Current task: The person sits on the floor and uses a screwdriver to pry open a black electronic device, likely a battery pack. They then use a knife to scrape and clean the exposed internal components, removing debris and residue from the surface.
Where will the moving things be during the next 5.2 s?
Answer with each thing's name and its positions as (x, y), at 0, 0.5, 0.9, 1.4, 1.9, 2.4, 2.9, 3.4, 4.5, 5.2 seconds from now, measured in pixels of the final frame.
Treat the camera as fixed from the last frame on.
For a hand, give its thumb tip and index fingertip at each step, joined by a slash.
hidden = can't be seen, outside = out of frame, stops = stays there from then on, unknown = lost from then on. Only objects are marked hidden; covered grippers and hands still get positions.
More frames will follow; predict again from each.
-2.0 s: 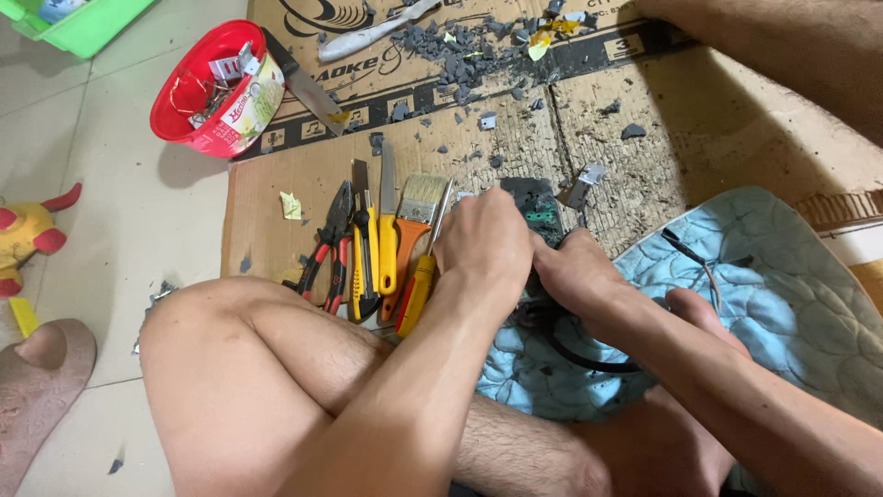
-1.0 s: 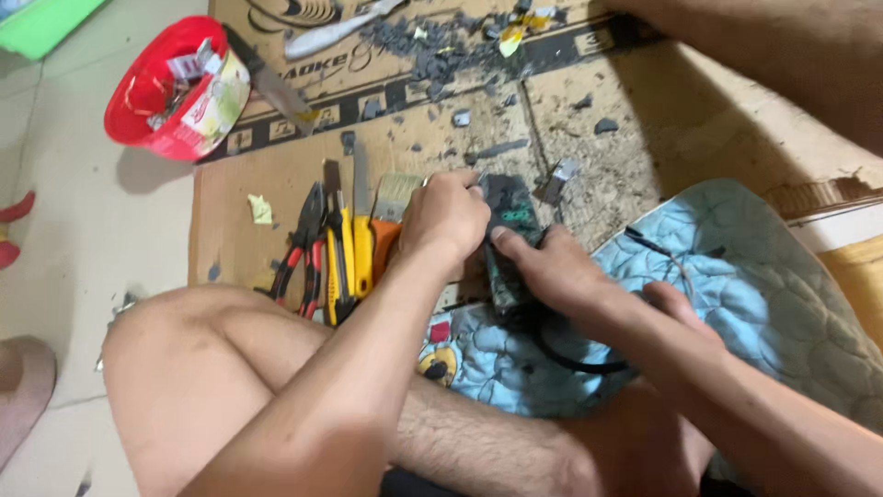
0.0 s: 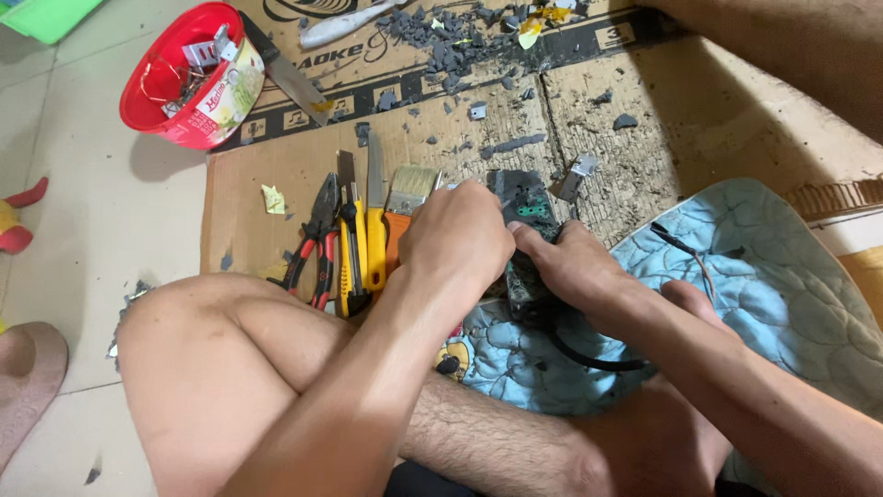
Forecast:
black electronic device with green circuit board and cable: (524, 237) (542, 227) (546, 224) (550, 220) (529, 229) (542, 224) (529, 213) (471, 99) (469, 223) (484, 220)
thin metal scraping tool: hidden hidden hidden hidden hidden hidden hidden (409, 106) (432, 266) hidden
left hand: (496, 221)/(491, 219) (518, 215)/(509, 222) (513, 212)/(513, 222) (516, 202)/(522, 207) (517, 215)/(507, 218) (517, 198)/(514, 204) (518, 209)/(519, 209) (413, 125)/(420, 114) (432, 298)/(425, 262) (446, 285)/(446, 248)
right hand: (502, 229)/(547, 257) (513, 230)/(550, 255) (514, 231)/(552, 257) (517, 232)/(553, 256) (509, 223)/(555, 246) (529, 220)/(549, 244) (502, 218)/(553, 236) (422, 157)/(482, 88) (463, 266)/(460, 178) (477, 253)/(479, 190)

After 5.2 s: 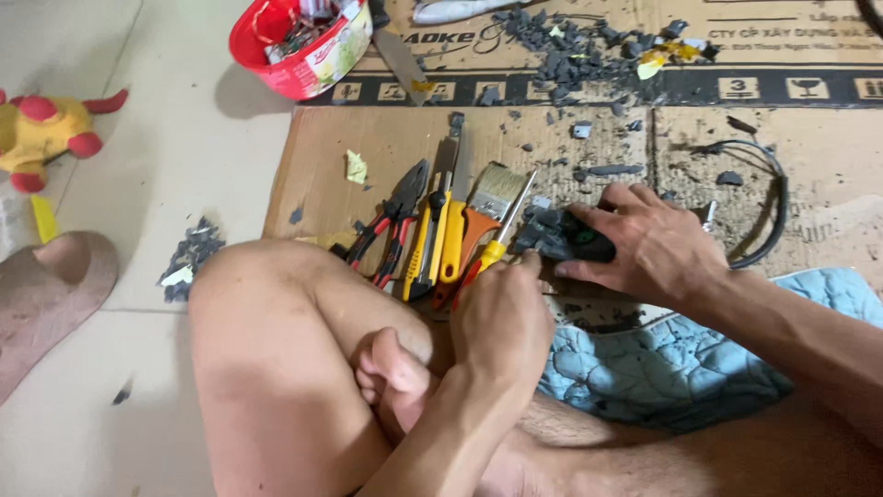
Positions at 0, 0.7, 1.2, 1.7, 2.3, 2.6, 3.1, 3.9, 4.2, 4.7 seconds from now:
left hand: (529, 294)/(535, 257) (535, 271)/(542, 242) (558, 263)/(549, 240) (526, 242)/(534, 235) (533, 258)/(537, 242) (554, 239)/(568, 232) (522, 256)/(534, 237) (543, 237)/(544, 232) (539, 258)/(540, 237) (541, 262)/(543, 244)
right hand: (560, 269)/(571, 207) (567, 273)/(573, 209) (563, 272)/(577, 219) (563, 287)/(563, 218) (566, 275)/(574, 221) (570, 303)/(567, 251) (557, 280)/(568, 209) (567, 285)/(574, 223) (560, 276)/(577, 221) (562, 275)/(577, 221)

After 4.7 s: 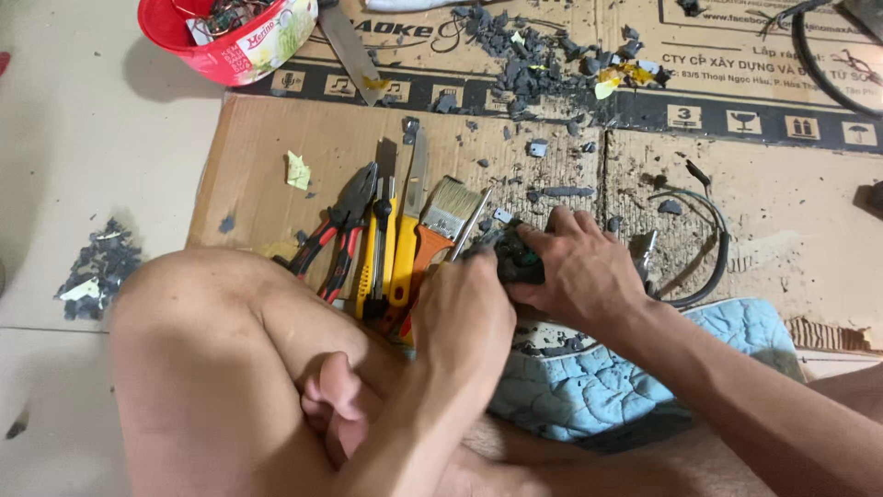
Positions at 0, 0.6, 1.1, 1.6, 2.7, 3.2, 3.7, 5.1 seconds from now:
left hand: (487, 288)/(491, 265) (484, 293)/(485, 263) (478, 273)/(481, 258) (478, 289)/(486, 257) (484, 283)/(489, 259) (495, 291)/(497, 268) (490, 294)/(495, 275) (491, 302)/(498, 268)

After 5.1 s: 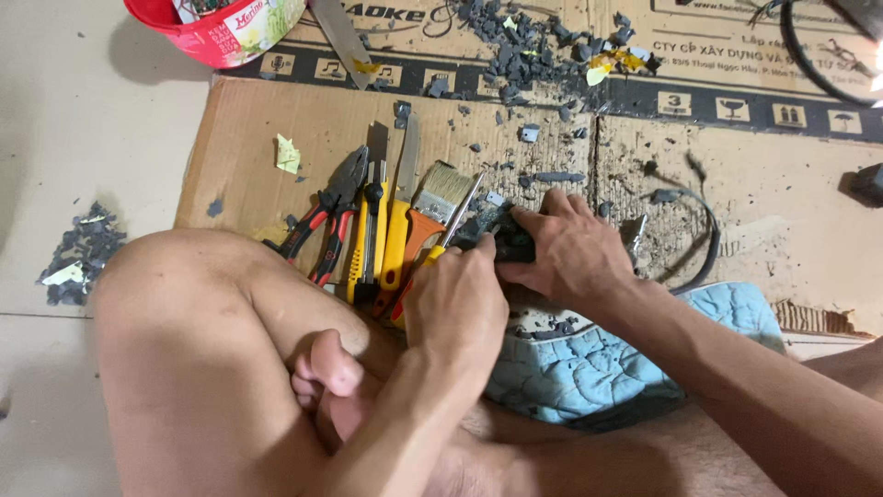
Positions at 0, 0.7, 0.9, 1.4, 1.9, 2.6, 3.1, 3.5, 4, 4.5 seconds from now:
black electronic device with green circuit board and cable: (510, 237) (531, 254) (528, 254) (532, 255) (532, 255) (526, 243) (531, 262) (525, 260) (539, 263) (530, 256)
thin metal scraping tool: hidden hidden hidden hidden hidden hidden (492, 232) (495, 234) (496, 237) (511, 238)
left hand: (479, 281)/(486, 248) (485, 278)/(491, 259) (486, 281)/(490, 258) (491, 286)/(501, 254) (503, 273)/(505, 252) (487, 268)/(491, 246) (482, 267)/(482, 245) (484, 265)/(482, 243) (485, 282)/(484, 252) (489, 283)/(501, 258)
right hand: (498, 275)/(520, 217) (537, 306)/(551, 240) (534, 307)/(547, 244) (532, 305)/(550, 237) (520, 304)/(550, 242) (506, 255)/(543, 225) (513, 217)/(515, 216) (511, 229)/(522, 222) (574, 215)/(568, 184) (522, 297)/(550, 232)

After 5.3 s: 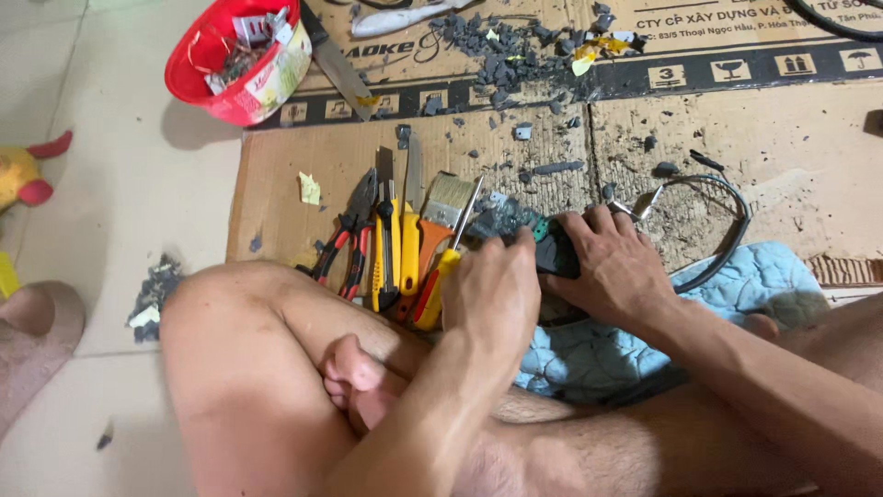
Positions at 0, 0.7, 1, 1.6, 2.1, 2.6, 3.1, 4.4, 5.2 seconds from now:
thin metal scraping tool: hidden hidden hidden (525, 228) hidden hidden hidden (513, 250) hidden
left hand: (519, 273)/(529, 243) (509, 281)/(512, 253) (506, 282)/(511, 246) (515, 258)/(517, 240) (519, 272)/(517, 248) (539, 281)/(534, 255) (546, 268)/(542, 245) (482, 272)/(502, 259) (499, 297)/(512, 260)
right hand: (544, 286)/(562, 222) (544, 286)/(562, 223) (541, 284)/(562, 220) (539, 276)/(565, 218) (539, 279)/(565, 220) (543, 283)/(574, 253) (553, 282)/(576, 261) (566, 292)/(547, 222) (541, 291)/(551, 224)

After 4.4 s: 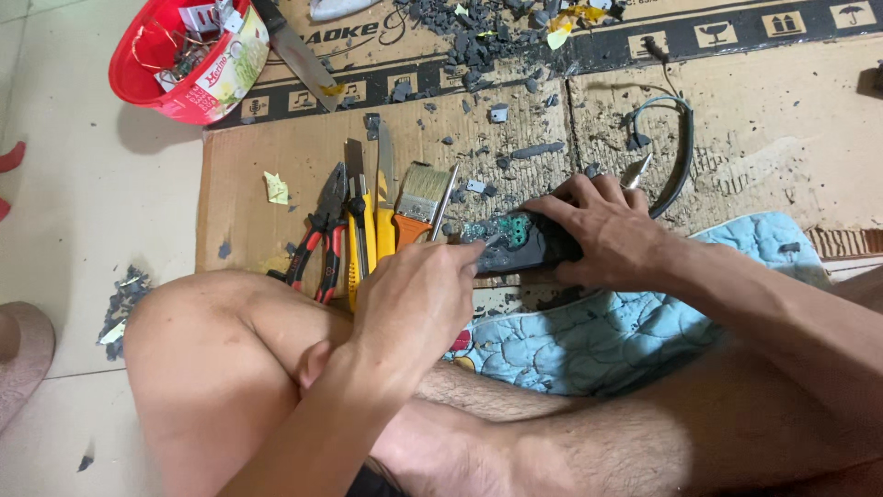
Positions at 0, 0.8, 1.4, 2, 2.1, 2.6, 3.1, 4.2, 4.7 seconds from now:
black electronic device with green circuit board and cable: (527, 242) (522, 239) (523, 236) (524, 235) (524, 230) (532, 230) (518, 237) (538, 212) (559, 205)
thin metal scraping tool: (490, 242) hidden hidden hidden hidden hidden (483, 230) (404, 220) (432, 230)
left hand: (457, 268)/(480, 251) (478, 293)/(491, 252) (483, 308)/(485, 246) (494, 291)/(495, 243) (493, 296)/(497, 248) (527, 270)/(515, 237) (458, 252)/(470, 233) (400, 241)/(405, 225) (423, 251)/(424, 232)
right hand: (551, 279)/(529, 207) (524, 281)/(532, 209) (523, 271)/(525, 202) (518, 274)/(531, 205) (519, 272)/(532, 202) (520, 273)/(535, 206) (520, 279)/(529, 206) (551, 250)/(574, 182) (564, 221)/(593, 193)

